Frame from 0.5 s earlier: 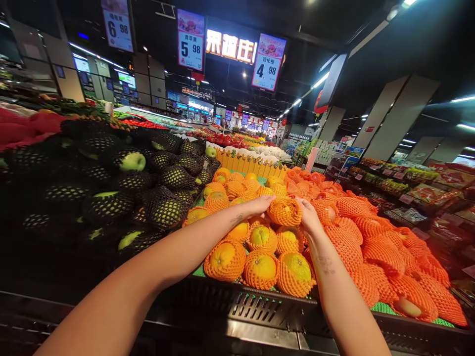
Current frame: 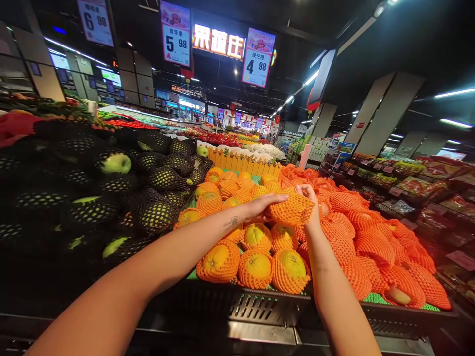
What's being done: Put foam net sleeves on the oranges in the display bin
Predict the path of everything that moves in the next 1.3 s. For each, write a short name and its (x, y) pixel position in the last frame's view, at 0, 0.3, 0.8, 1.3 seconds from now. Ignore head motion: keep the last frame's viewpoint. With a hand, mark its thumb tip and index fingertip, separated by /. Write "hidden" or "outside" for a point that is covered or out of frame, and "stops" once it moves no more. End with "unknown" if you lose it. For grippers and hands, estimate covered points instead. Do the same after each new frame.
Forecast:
orange in orange foam net: (291, 210) (280, 196) (279, 199) (284, 197)
left hand: (288, 192)/(289, 201) (276, 180)/(278, 185) (280, 185)/(276, 186) (278, 187)/(273, 190)

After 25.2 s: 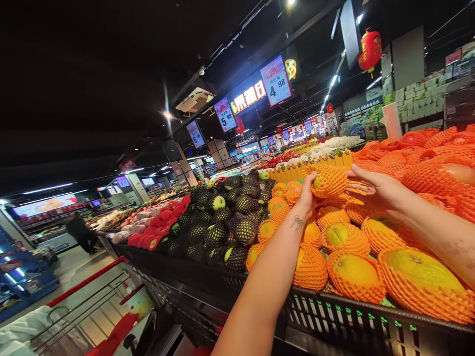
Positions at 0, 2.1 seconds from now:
right hand: (345, 172)/(345, 175) (347, 217)/(343, 211)

